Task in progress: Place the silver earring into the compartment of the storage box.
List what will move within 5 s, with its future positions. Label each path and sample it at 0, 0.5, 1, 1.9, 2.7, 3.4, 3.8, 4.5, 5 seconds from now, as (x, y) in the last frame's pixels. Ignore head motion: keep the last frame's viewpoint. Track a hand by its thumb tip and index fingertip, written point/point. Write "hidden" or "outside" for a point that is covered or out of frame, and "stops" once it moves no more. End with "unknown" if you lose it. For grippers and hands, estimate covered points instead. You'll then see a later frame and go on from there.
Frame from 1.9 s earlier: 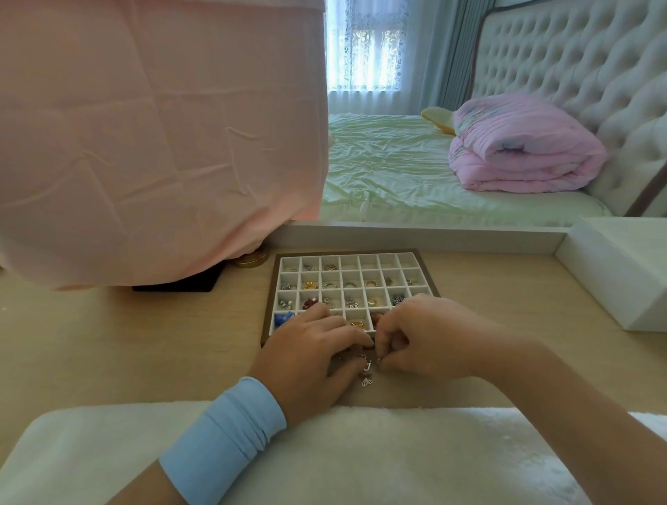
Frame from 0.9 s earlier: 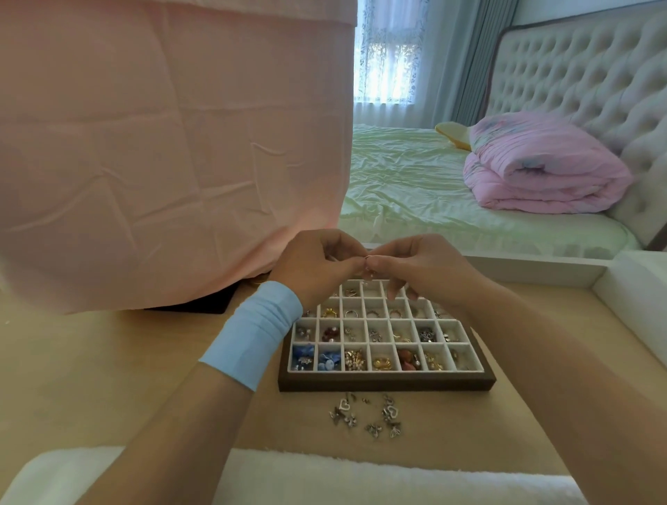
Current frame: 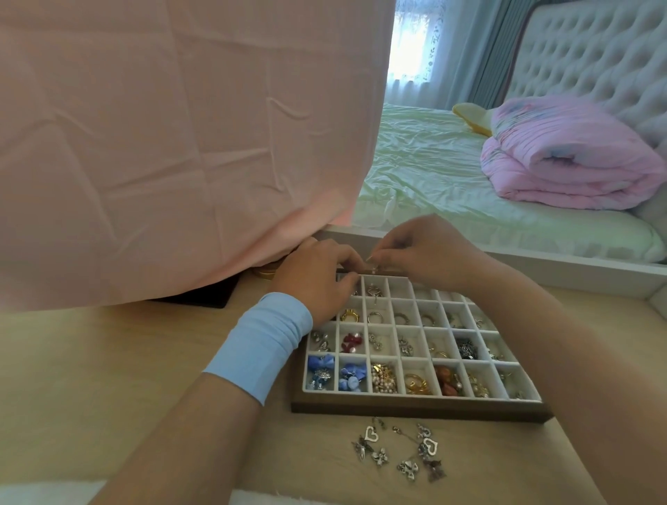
small silver earring: (372, 269) (374, 281) (376, 292) (376, 292) (376, 292) (376, 292) (376, 292) hidden hidden
silver heart earring: (371, 433) (371, 433) (371, 433) (371, 433) (371, 433) (394, 399) (420, 355) (397, 284) (380, 294)
left hand: (360, 272)/(367, 272) (392, 294)/(386, 293) (355, 264)/(370, 266) (421, 334)/(418, 335) (386, 451)/(394, 433) (393, 421)/(390, 421) (417, 344)/(417, 359) (382, 284)/(391, 271) (390, 292)/(395, 275)
right hand: (369, 255)/(371, 262) (375, 276)/(383, 284) (369, 273)/(378, 278) (433, 384)/(418, 385) (427, 450)/(409, 436) (403, 397)/(384, 394) (420, 366)/(404, 355) (395, 278)/(401, 283) (406, 272)/(391, 284)

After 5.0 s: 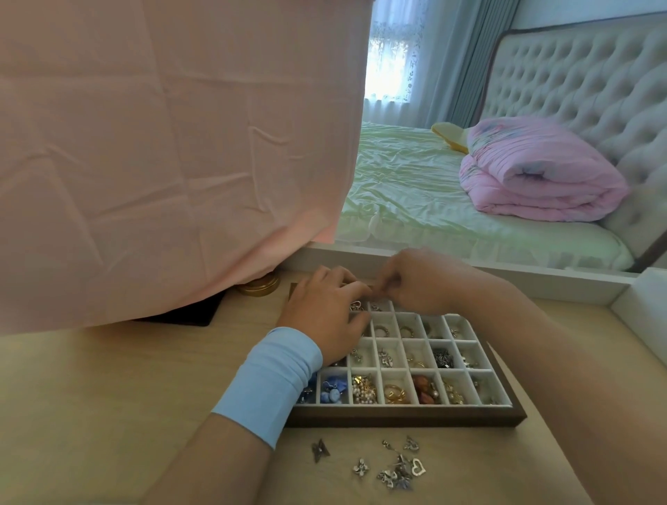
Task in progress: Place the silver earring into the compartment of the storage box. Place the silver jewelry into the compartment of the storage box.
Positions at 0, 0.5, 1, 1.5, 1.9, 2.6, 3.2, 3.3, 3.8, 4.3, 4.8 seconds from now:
silver heart earring: (417, 468) (417, 468) (411, 465) (406, 462) (407, 451) (405, 389) (391, 263) (388, 263) (377, 297) (375, 307) (378, 307)
left hand: (370, 306)/(375, 289) (388, 316)/(387, 295) (410, 434)/(401, 430) (417, 483)/(406, 456) (409, 454)/(411, 434) (403, 394)/(406, 388) (394, 276)/(390, 274) (387, 280)/(387, 277) (365, 290)/(370, 286) stops
right hand: (385, 286)/(372, 297) (411, 308)/(390, 312) (422, 453)/(395, 434) (405, 458)/(402, 437) (406, 457)/(408, 443) (409, 379)/(409, 396) (394, 263)/(399, 257) (390, 264)/(392, 257) (376, 292)/(374, 294) (375, 299)/(374, 302) (369, 296)/(374, 297)

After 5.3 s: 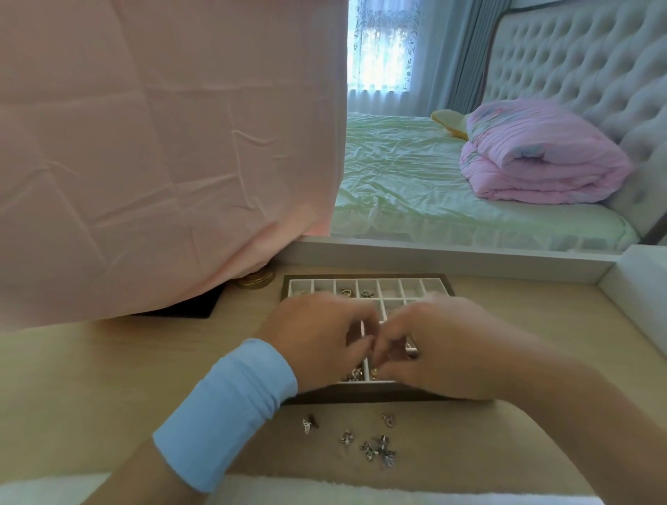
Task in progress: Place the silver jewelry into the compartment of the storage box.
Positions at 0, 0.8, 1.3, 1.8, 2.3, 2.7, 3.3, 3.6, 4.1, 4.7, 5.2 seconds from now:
small silver U-shaped earring: (389, 420) hidden hidden (373, 328) (392, 238) (396, 257) (396, 290) (393, 294) (389, 301) stops
silver flower earring: (347, 437) (347, 437) (347, 437) (347, 437) (347, 437) (347, 437) (347, 437) (347, 437) (347, 437) (347, 437) (347, 411)
left hand: (379, 332)/(378, 335) (376, 421)/(377, 408) (380, 423)/(381, 401) (374, 342)/(375, 333) (394, 240)/(391, 239) (371, 276)/(377, 270) (371, 281)/(381, 277) (373, 280)/(385, 278) (376, 273)/(387, 273) (357, 413)/(367, 401) (353, 428)/(367, 420)
right hand: (370, 367)/(365, 363) (391, 405)/(372, 403) (418, 400)/(395, 395) (374, 335)/(370, 326) (387, 239)/(392, 245) (394, 255)/(397, 260) (393, 286)/(399, 289) (387, 287)/(386, 296) (407, 266)/(403, 271) (383, 420)/(361, 413) (375, 431)/(361, 419)

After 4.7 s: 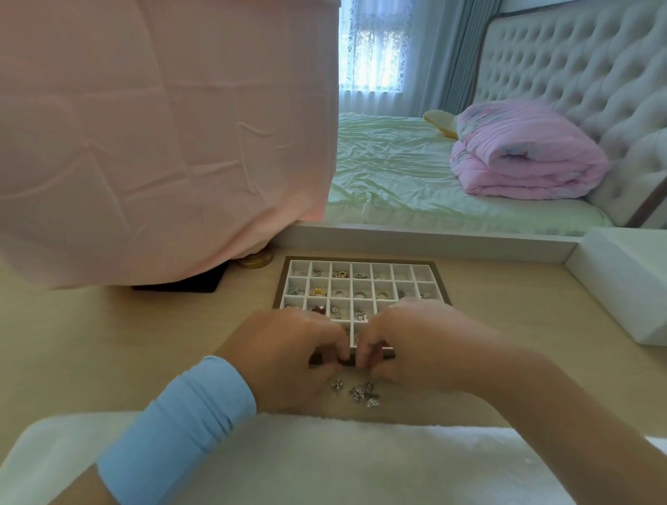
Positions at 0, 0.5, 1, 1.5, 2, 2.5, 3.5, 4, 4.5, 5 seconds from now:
silver flower earring: (338, 385) (337, 360) (336, 331) (333, 337) (335, 321) (374, 220) hidden hidden (392, 274) (392, 274)
dark silver butterfly earring: (305, 375) (305, 375) (305, 375) (305, 375) (305, 375) (305, 375) (305, 375) (305, 375) (305, 375) (310, 360)
left hand: (345, 357)/(354, 350) (342, 371)/(354, 364) (327, 341)/(335, 322) (328, 340)/(333, 323) (333, 328)/(337, 323) (372, 222)/(373, 223) (358, 254)/(363, 256) (362, 247)/(365, 249) (298, 320)/(300, 314) (293, 359)/(293, 359)
right hand: (368, 366)/(349, 362) (360, 375)/(349, 367) (338, 347)/(333, 326) (334, 342)/(325, 348) (339, 325)/(341, 319) (378, 220)/(375, 219) (396, 263)/(393, 270) (367, 258)/(369, 258) (299, 352)/(283, 358) (307, 364)/(297, 366)

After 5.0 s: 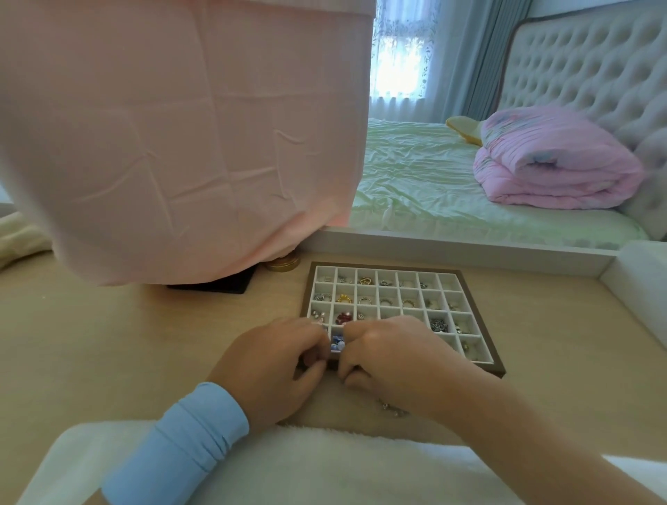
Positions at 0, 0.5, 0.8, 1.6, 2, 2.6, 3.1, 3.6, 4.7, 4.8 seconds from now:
compartmented jewelry storage box: (393, 314) (393, 314) (393, 314) (393, 314) (393, 314) (387, 322) (382, 328) stops
dark silver butterfly earring: (339, 364) (345, 349) (347, 314) (409, 260) (424, 266) (414, 276) (433, 274) hidden hidden hidden
left hand: (323, 363)/(323, 363) (355, 356)/(357, 346) (347, 323)/(350, 310) (385, 252)/(397, 249) (368, 268)/(386, 265) (378, 282)/(390, 274) (385, 274)/(399, 268) (377, 275)/(395, 271) (374, 266)/(391, 268) (373, 267)/(389, 268)
right hand: (337, 369)/(326, 370) (344, 344)/(337, 342) (345, 312)/(344, 306) (410, 257)/(415, 262) (423, 263)/(426, 267) (413, 272)/(417, 276) (431, 268)/(436, 273) (435, 275)/(440, 281) (417, 283)/(413, 288) (419, 283)/(414, 288)

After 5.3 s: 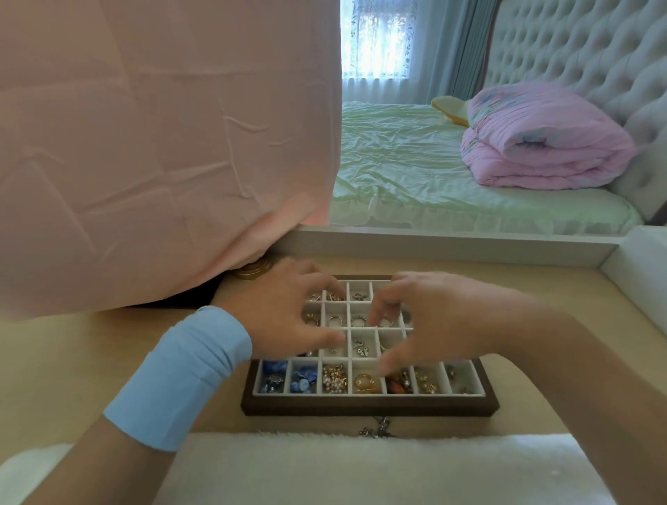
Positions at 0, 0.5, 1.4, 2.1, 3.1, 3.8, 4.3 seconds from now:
compartmented jewelry storage box: (366, 342) (363, 330) stops
small silver charm: (360, 346) (360, 346) (351, 326) (384, 257) (397, 283) stops
left hand: (351, 343)/(352, 294) (343, 388)/(350, 292) (332, 287)/(349, 284) (369, 247)/(375, 246) (353, 267)/(365, 264) (370, 302)/(372, 305) (363, 451)/(374, 411)
right hand: (369, 369)/(363, 325) (372, 384)/(360, 324) (350, 311)/(350, 318) (385, 251)/(387, 258) (384, 274)/(382, 273) (381, 376)/(377, 375) (391, 431)/(366, 414)

